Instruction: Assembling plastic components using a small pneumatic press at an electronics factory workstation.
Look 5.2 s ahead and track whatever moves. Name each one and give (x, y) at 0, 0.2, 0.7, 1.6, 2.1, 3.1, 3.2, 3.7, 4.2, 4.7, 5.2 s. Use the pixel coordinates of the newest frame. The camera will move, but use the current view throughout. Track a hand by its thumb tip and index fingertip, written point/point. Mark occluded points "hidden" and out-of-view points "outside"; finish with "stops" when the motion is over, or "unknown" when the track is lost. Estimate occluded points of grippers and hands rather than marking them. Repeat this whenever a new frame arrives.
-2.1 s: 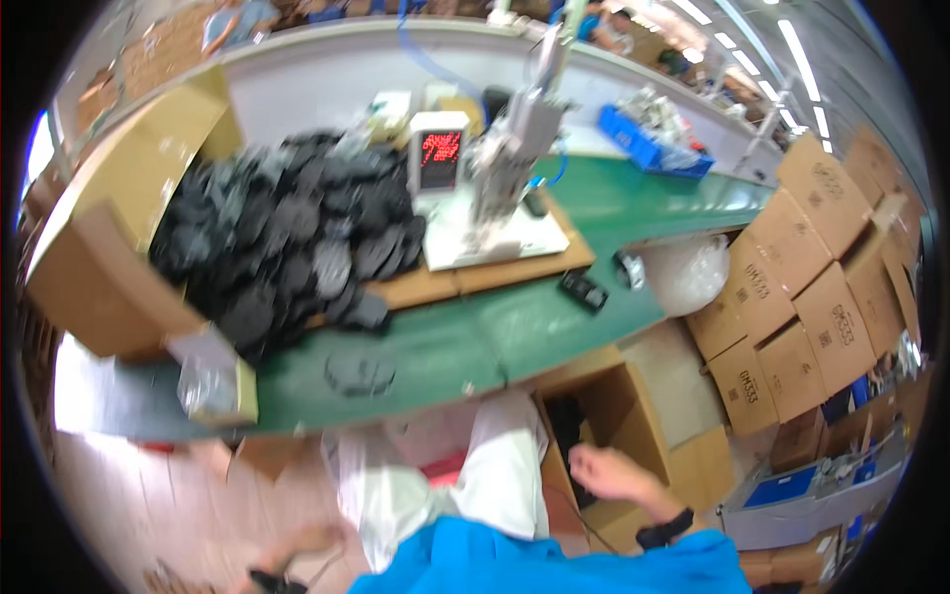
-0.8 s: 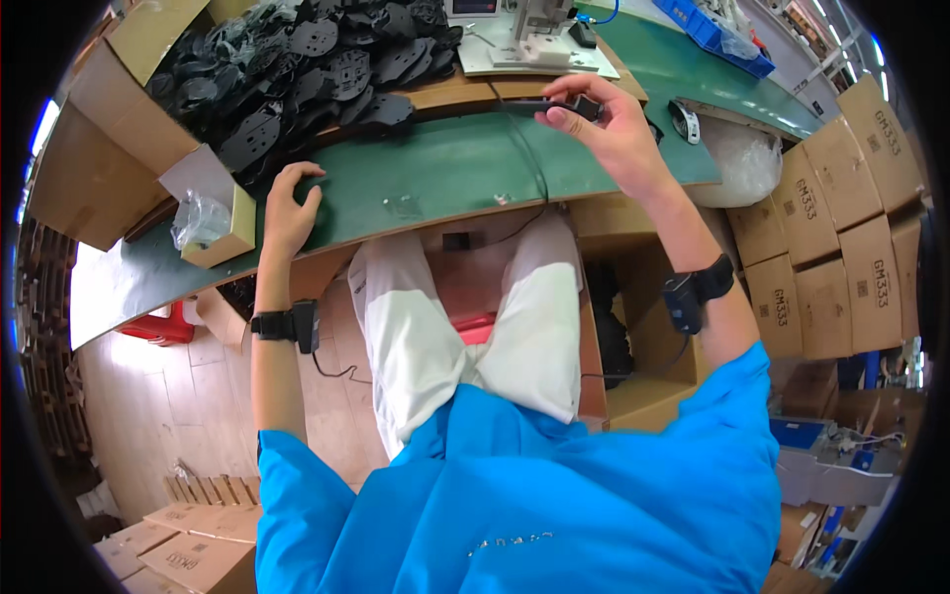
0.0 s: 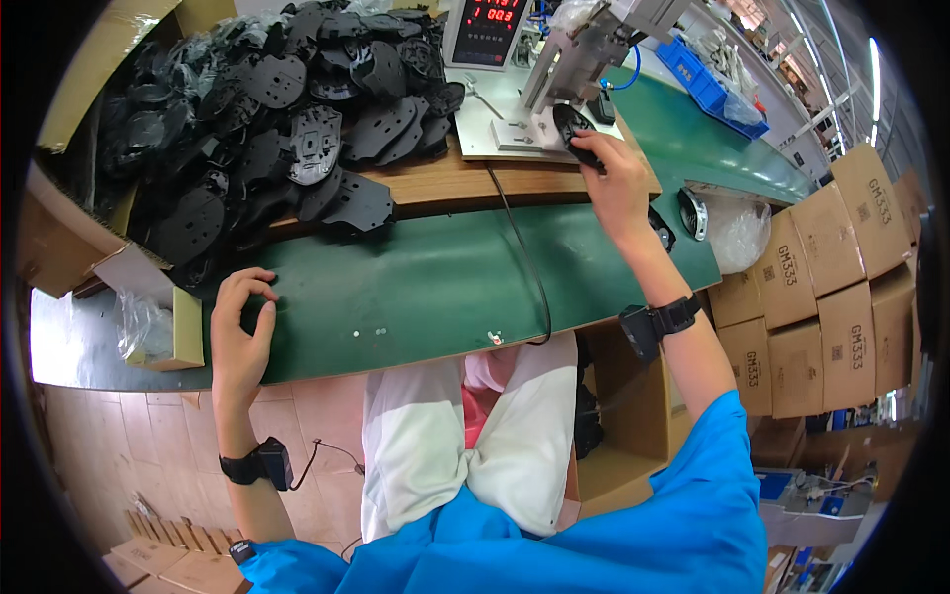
black plastic mouse base plate: (577, 135) (586, 133) (569, 130) (552, 128) (556, 132) (569, 141) (567, 136) (579, 132) (595, 428) (558, 429) hidden
black plastic mouse base plate: (358, 202) (358, 202) (358, 202) (377, 193) (478, 173) (468, 159) (465, 158) (478, 147) (563, 123) stops
left hand: (267, 314)/(267, 301) (266, 312)/(266, 301) (272, 313)/(273, 301) (360, 213)/(401, 156) (472, 198)/(471, 151) (450, 187)/(466, 152) (449, 184)/(464, 150) (451, 181)/(480, 151) (556, 158)/(580, 139) (556, 154)/(580, 139) (548, 152)/(599, 117)
right hand: (584, 163)/(579, 143) (592, 158)/(586, 135) (592, 159)/(582, 139) (577, 162)/(569, 141) (580, 163)/(569, 142) (586, 166)/(578, 142) (585, 167)/(577, 143) (609, 157)/(609, 137) (610, 430)/(614, 422) (561, 431)/(568, 421) (614, 311)/(628, 286)

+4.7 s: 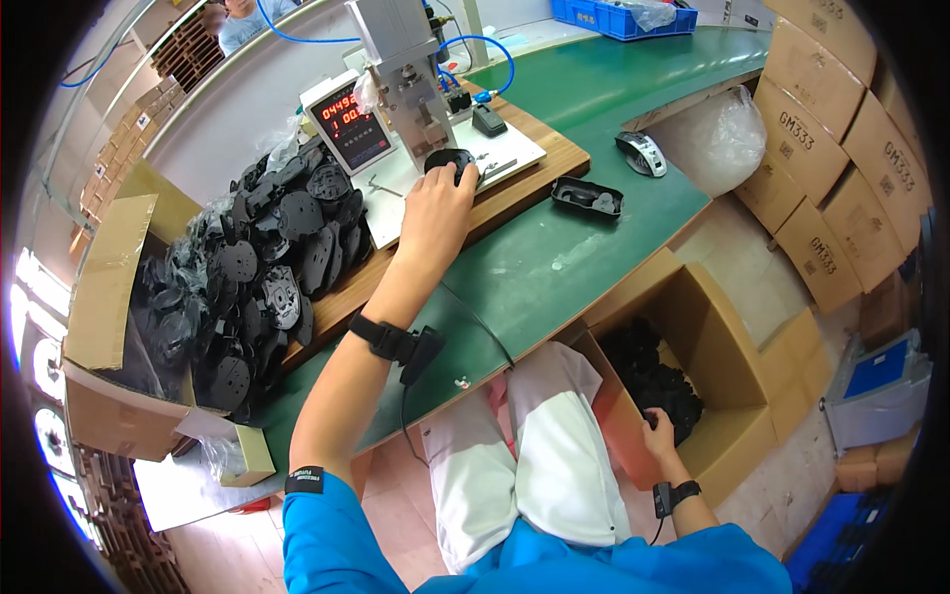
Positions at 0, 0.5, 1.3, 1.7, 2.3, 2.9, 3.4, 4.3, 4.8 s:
black plastic mouse base plate: (450, 165) (443, 172) (460, 172) (459, 171) (454, 171) (643, 394) (655, 413) hidden hidden
black plastic mouse base plate: hidden hidden (274, 256) (284, 246) (366, 231) (446, 166) (447, 164) (451, 169) (458, 171)
left hand: (456, 195)/(467, 169) (445, 199)/(457, 144) (299, 276)/(282, 259) (306, 255)/(282, 217) (367, 255)/(366, 228) (450, 195)/(465, 167) (453, 186)/(459, 160) (450, 193)/(447, 157) (377, 247)/(366, 197)
right hand: (643, 422)/(647, 408) (556, 312)/(541, 287) (485, 187)/(467, 173) (487, 190)/(469, 177) (481, 186)/(461, 174) (656, 415)/(652, 401) (650, 421)/(650, 408) (517, 261)/(492, 213) (490, 184)/(474, 170)

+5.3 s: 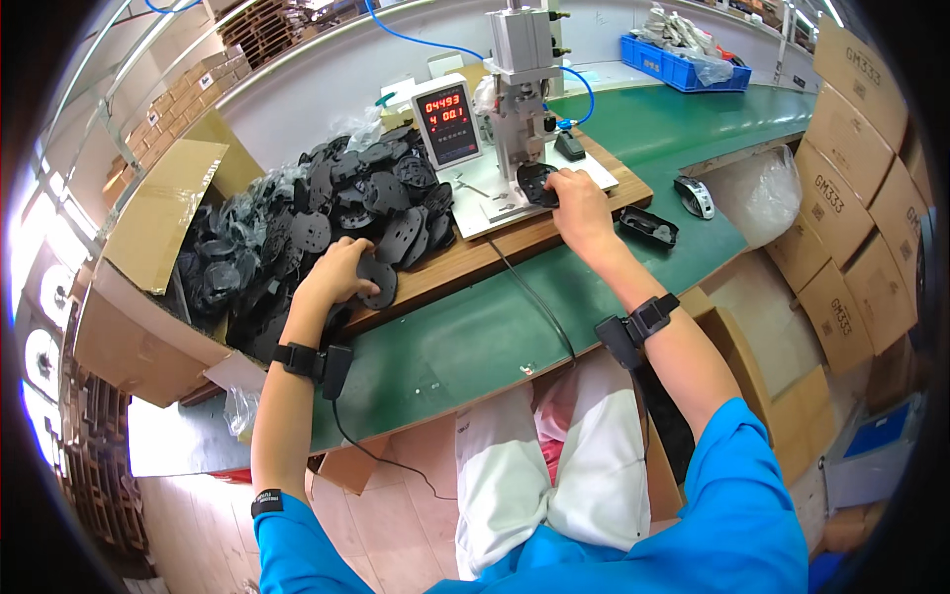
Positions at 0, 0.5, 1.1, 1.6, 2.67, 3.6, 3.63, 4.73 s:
black plastic mouse base plate: (539, 184) (535, 188) (573, 217) (682, 453) hidden hidden hidden hidden
black plastic mouse base plate: (374, 279) (397, 240) (521, 203) (541, 171) (544, 181) (534, 186) (537, 186) (665, 288)
black plastic mouse base plate: hidden hidden (401, 240) (401, 240) (401, 240) (384, 238) (387, 237) (546, 184)
left hand: (367, 291)/(365, 245) (386, 264)/(386, 232) (494, 242)/(516, 207) (521, 189)/(535, 172) (529, 205)/(537, 184) (389, 245)/(364, 241) (386, 249)/(365, 243) (536, 213)/(553, 195)
right hand: (563, 195)/(550, 188) (557, 199)/(550, 196) (584, 238)/(587, 220) (680, 456)/(684, 447) (593, 253)/(588, 214) (556, 201)/(543, 188) (558, 201)/(545, 188) (654, 306)/(659, 284)

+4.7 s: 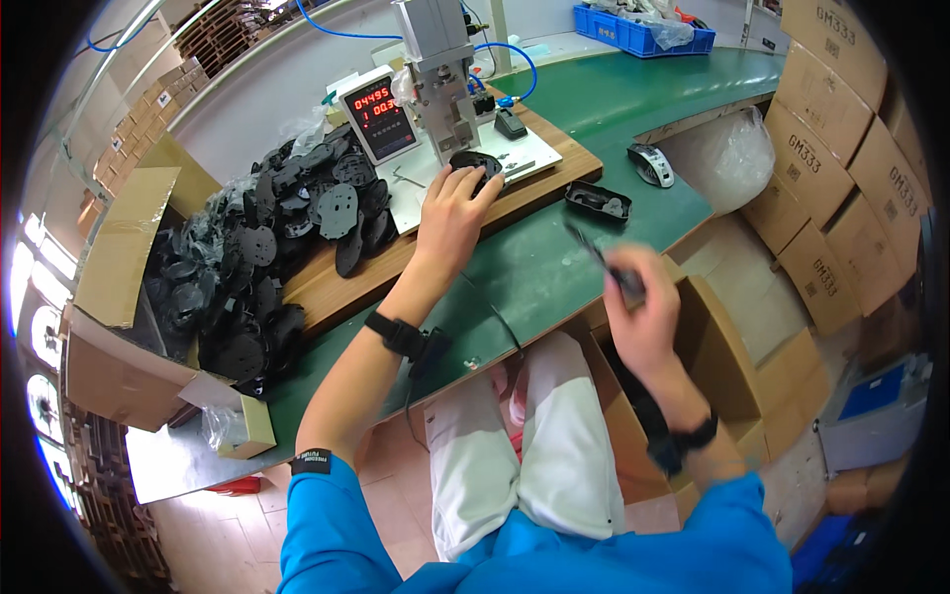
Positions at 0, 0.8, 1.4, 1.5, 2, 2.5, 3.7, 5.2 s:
black plastic mouse base plate: (612, 269) (637, 387) hidden hidden hidden hidden hidden hidden
black plastic mouse base plate: (475, 168) (469, 163) (467, 165) (472, 173) (477, 170) (474, 169) (666, 440) hidden
black plastic mouse base plate: (349, 248) (349, 248) (349, 248) (349, 248) (346, 233) (344, 217) (468, 155) (471, 160)
left hand: (475, 197)/(491, 176) (484, 189)/(493, 164) (488, 197)/(484, 161) (473, 200)/(465, 164) (352, 226)/(323, 229) (347, 214)/(332, 215) (458, 187)/(473, 163) (477, 189)/(477, 162)
right hand: (605, 287)/(608, 264) (632, 394)/(638, 376) (498, 187)/(491, 160) (501, 190)/(494, 165) (509, 186)/(496, 168) (507, 185)/(495, 168) (661, 441)/(665, 428) (505, 203)/(493, 168)

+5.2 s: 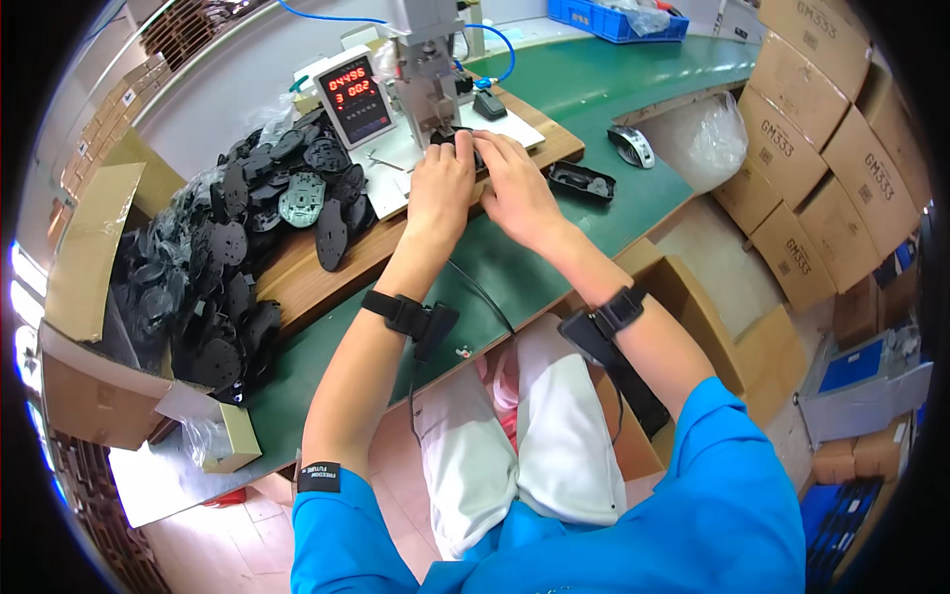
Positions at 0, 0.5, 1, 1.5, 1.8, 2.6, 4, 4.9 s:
black plastic mouse base plate: (450, 141) (458, 149) (463, 148) (496, 130) (519, 95) (508, 82) (495, 86) (494, 88)
black plastic mouse base plate: (331, 235) (330, 232) (303, 234) (321, 241) stops
left hand: (455, 172)/(456, 143) (345, 248)/(314, 221) (343, 237)/(265, 213) (358, 234)/(301, 223) stops
right hand: (487, 185)/(475, 148) (484, 163)/(471, 150) (492, 162)/(474, 150) (514, 122)/(508, 113) (527, 79)/(541, 84) (492, 76)/(499, 69) (485, 104)/(496, 57) (482, 109)/(494, 66)

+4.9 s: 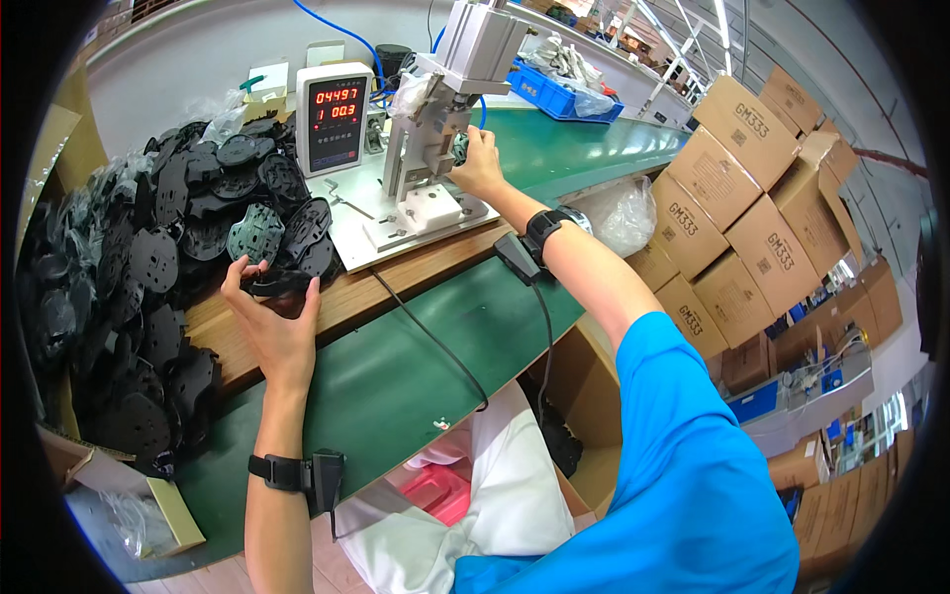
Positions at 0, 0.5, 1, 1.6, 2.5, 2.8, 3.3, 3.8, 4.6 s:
black plastic mouse base plate: (460, 147) (463, 145) (457, 146) (511, 182) hidden hidden hidden hidden hidden
black plastic mouse base plate: (276, 284) (278, 282) (274, 284) (286, 283) (320, 267) (347, 290) (441, 233) (434, 207) (429, 207)
black plastic mouse base plate: (316, 258) (316, 258) (316, 258) (316, 258) hidden hidden (320, 263) (316, 278) (311, 287)
left hand: (307, 283)/(244, 255) (309, 283)/(245, 255) (305, 285)/(241, 256) (322, 278)/(257, 258) (303, 294)/(301, 274) (350, 321)/(359, 293) (320, 292)/(308, 244) (320, 308)/(307, 269) (308, 311)/(306, 276)
right hand: (442, 165)/(464, 125) (447, 161)/(467, 122) (444, 163)/(460, 123) (495, 212)/(522, 168) (544, 408)/(545, 397) (408, 344)/(393, 292) (470, 264)/(457, 239) (451, 235)/(437, 216) (448, 238)/(433, 219)

